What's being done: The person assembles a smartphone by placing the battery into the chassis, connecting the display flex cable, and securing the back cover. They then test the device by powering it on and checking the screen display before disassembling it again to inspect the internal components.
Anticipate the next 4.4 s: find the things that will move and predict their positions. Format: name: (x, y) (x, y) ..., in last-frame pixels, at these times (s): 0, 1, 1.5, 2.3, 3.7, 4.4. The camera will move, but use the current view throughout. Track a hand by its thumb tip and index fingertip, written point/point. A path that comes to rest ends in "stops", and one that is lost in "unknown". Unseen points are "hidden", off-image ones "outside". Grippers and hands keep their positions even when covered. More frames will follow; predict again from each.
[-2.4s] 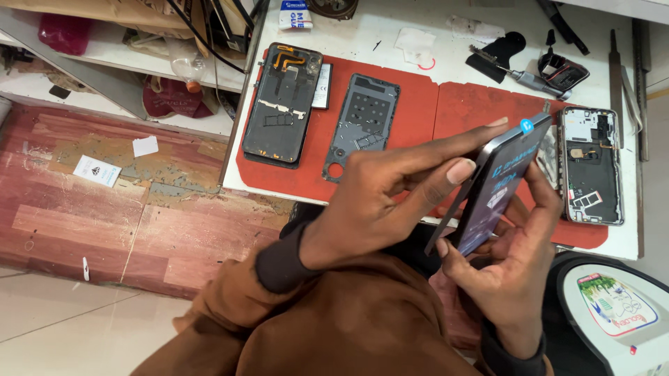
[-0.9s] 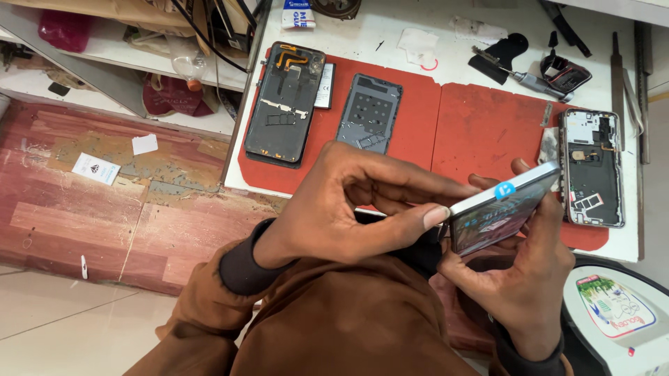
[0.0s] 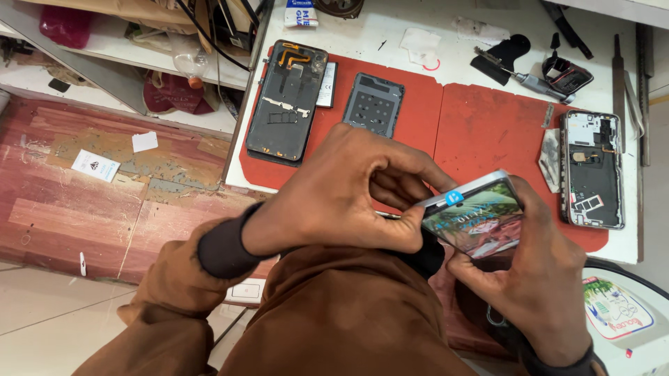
smartphone body with screen and Infinix battery: (476, 217) (472, 221) (464, 227) (503, 170) (564, 180) (566, 176)
silver-edged phone midframe: (460, 193) hidden hidden (487, 164) (461, 103) (467, 108)
left hand: (416, 221)/(450, 187) (427, 203)/(477, 183) (448, 191)/(470, 183) (499, 164)/(500, 73) (460, 45)/(482, 48) (450, 61)/(490, 52)
right hand: (452, 247)/(513, 176) (464, 250)/(505, 172) (458, 254)/(502, 173) (466, 244)/(498, 145) (573, 260)/(456, 159) (618, 249)/(485, 140)

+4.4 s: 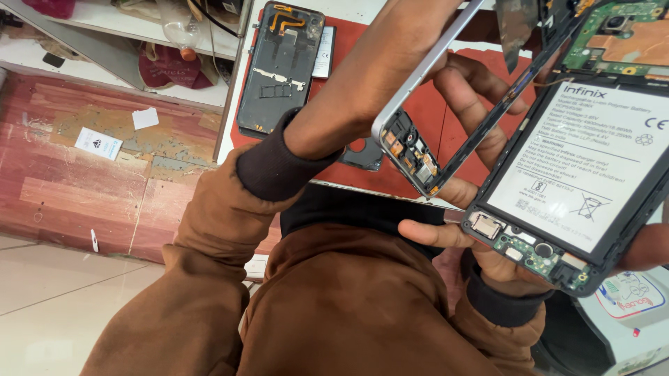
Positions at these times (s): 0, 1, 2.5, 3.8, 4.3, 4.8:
smartphone body with screen and Infinix battery: (585, 151) (535, 139) (506, 147) (503, 133) (508, 148) (523, 137)
silver-edged phone midframe: (476, 73) (490, 111) (504, 136) (510, 118) (507, 127) (525, 118)
left hand: (458, 15)/(506, 5) outside/(503, 36) (524, 30)/(534, 26) (557, 10)/(579, 4) (506, 119)/(545, 90) (456, 225)/(518, 223)
right hand: (639, 233)/(494, 111) (637, 188)/(482, 92) (584, 172)/(457, 123) (588, 165)/(477, 103) (593, 174)/(479, 122) (587, 213)/(516, 162)

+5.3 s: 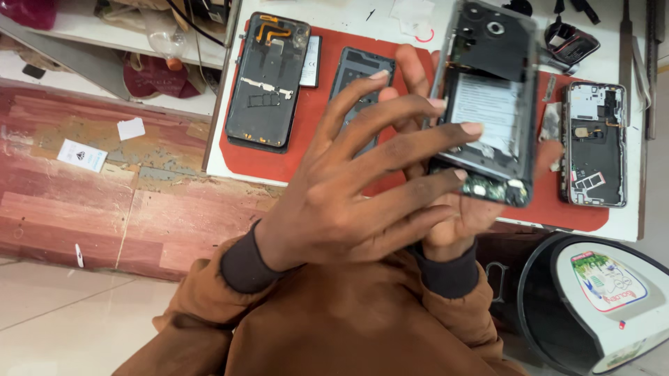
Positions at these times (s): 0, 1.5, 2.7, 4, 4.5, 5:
smartphone body with screen and Infinix battery: (487, 110) (474, 97) (483, 116) (465, 117) (464, 122) (464, 122)
silver-edged phone midframe: (488, 89) (464, 67) (531, 76) (488, 90) (502, 90) (500, 90)
left hand: (445, 209)/(448, 184) (413, 185)/(435, 177) (398, 179)/(391, 149) (394, 181)/(387, 153) (391, 179)/(384, 135) (389, 180)/(383, 136)
right hand: (577, 141)/(489, 63) (516, 135)/(458, 64) (489, 144)/(476, 73) (414, 182)/(459, 108) (404, 179)/(481, 109) (403, 181)/(480, 110)

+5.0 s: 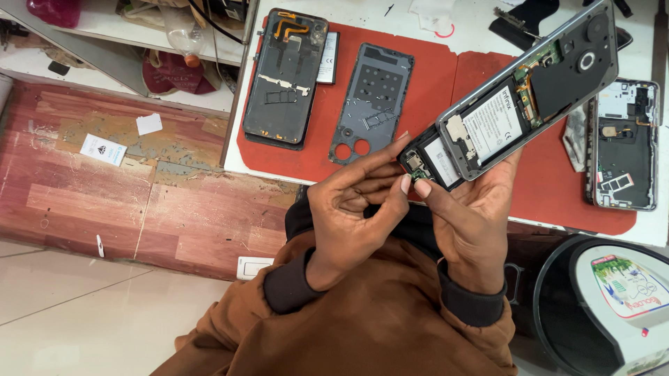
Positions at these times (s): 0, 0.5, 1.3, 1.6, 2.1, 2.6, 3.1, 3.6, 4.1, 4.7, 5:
smartphone body with screen and Infinix battery: (489, 123) (490, 127) (479, 123) (471, 117) (466, 117) (469, 119) (476, 129) (474, 134) (481, 121) (489, 124) (490, 128)
silver-edged phone midframe: (530, 89) (544, 93) (511, 97) (502, 90) (483, 97) (492, 98) (517, 95) (513, 96) (511, 92) (515, 97) (517, 101)
left hand: (407, 183)/(402, 138) (410, 179)/(397, 134) (404, 180)/(394, 154) (397, 174)/(387, 145) (398, 180)/(394, 152) (395, 177)/(390, 154) (396, 181)/(396, 144) (396, 192)/(385, 167) (403, 185)/(409, 157) (400, 177)/(415, 147) (406, 183)/(416, 150)
right hand: (422, 183)/(506, 110) (415, 179)/(523, 114) (412, 173)/(511, 104) (412, 174)/(494, 98) (417, 170)/(468, 102) (410, 173)/(481, 103) (407, 182)/(508, 106) (406, 188)/(511, 105) (431, 185)/(491, 99) (434, 188)/(480, 108) (428, 187)/(474, 117)

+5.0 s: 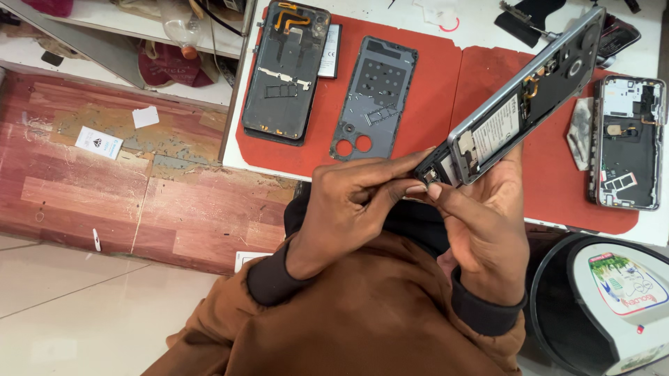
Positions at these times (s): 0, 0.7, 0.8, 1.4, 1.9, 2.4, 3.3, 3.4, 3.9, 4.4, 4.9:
smartphone body with screen and Infinix battery: (498, 123) (485, 116) (485, 116) (474, 114) (471, 119) (460, 117) (467, 115) (471, 119) (480, 120) (507, 129) (510, 120)
silver-edged phone midframe: (526, 96) (511, 84) (511, 87) (493, 91) (490, 92) (472, 103) (479, 93) (480, 98) (487, 103) (520, 102) (529, 83)
left hand: (410, 179)/(421, 145) (408, 180)/(414, 145) (407, 180)/(412, 143) (405, 181)/(408, 145) (403, 183)/(404, 147) (398, 175)/(399, 143) (406, 179)/(398, 119) (416, 191)/(411, 121) (432, 160)/(470, 119) (450, 173)/(492, 143) (431, 178)/(487, 160)
right hand: (432, 183)/(480, 112) (419, 176)/(491, 102) (417, 177)/(490, 101) (420, 176)/(476, 105) (413, 178)/(476, 106) (425, 175)/(463, 118) (478, 158)/(478, 107) (504, 151)/(483, 111) (565, 133)/(490, 126) (627, 161)/(527, 122) (643, 161)/(536, 95)

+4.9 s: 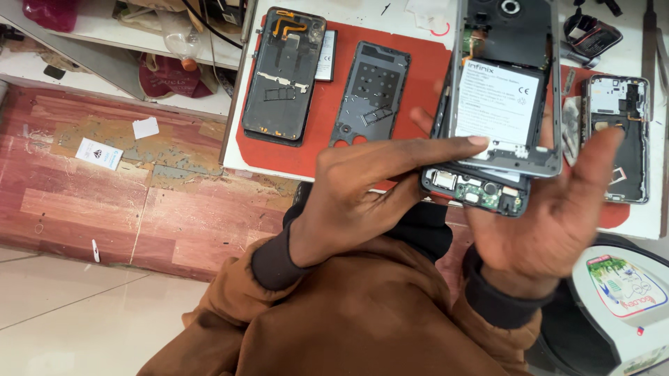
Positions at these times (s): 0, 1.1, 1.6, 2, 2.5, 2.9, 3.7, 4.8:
smartphone body with screen and Infinix battery: (491, 113) (498, 109) (504, 119) (491, 122) (480, 121) (471, 127) (479, 134) (413, 163)
silver-edged phone midframe: (506, 78) (520, 77) (519, 98) (499, 107) (492, 105) (475, 118) (483, 125) (413, 158)
left hand: (420, 169)/(468, 146) (451, 211)/(468, 154) (443, 198)/(447, 169) (428, 194)/(445, 167) (414, 185)/(435, 164) (411, 195)/(432, 182) (431, 212)/(454, 188) (422, 84)/(424, 90)
right hand: (616, 148)/(516, 91) (612, 145)/(530, 80) (612, 163)/(545, 90) (596, 159)/(532, 93) (597, 152)/(509, 95) (553, 141)/(484, 96) (574, 168)/(503, 113) (467, 186)/(435, 135)

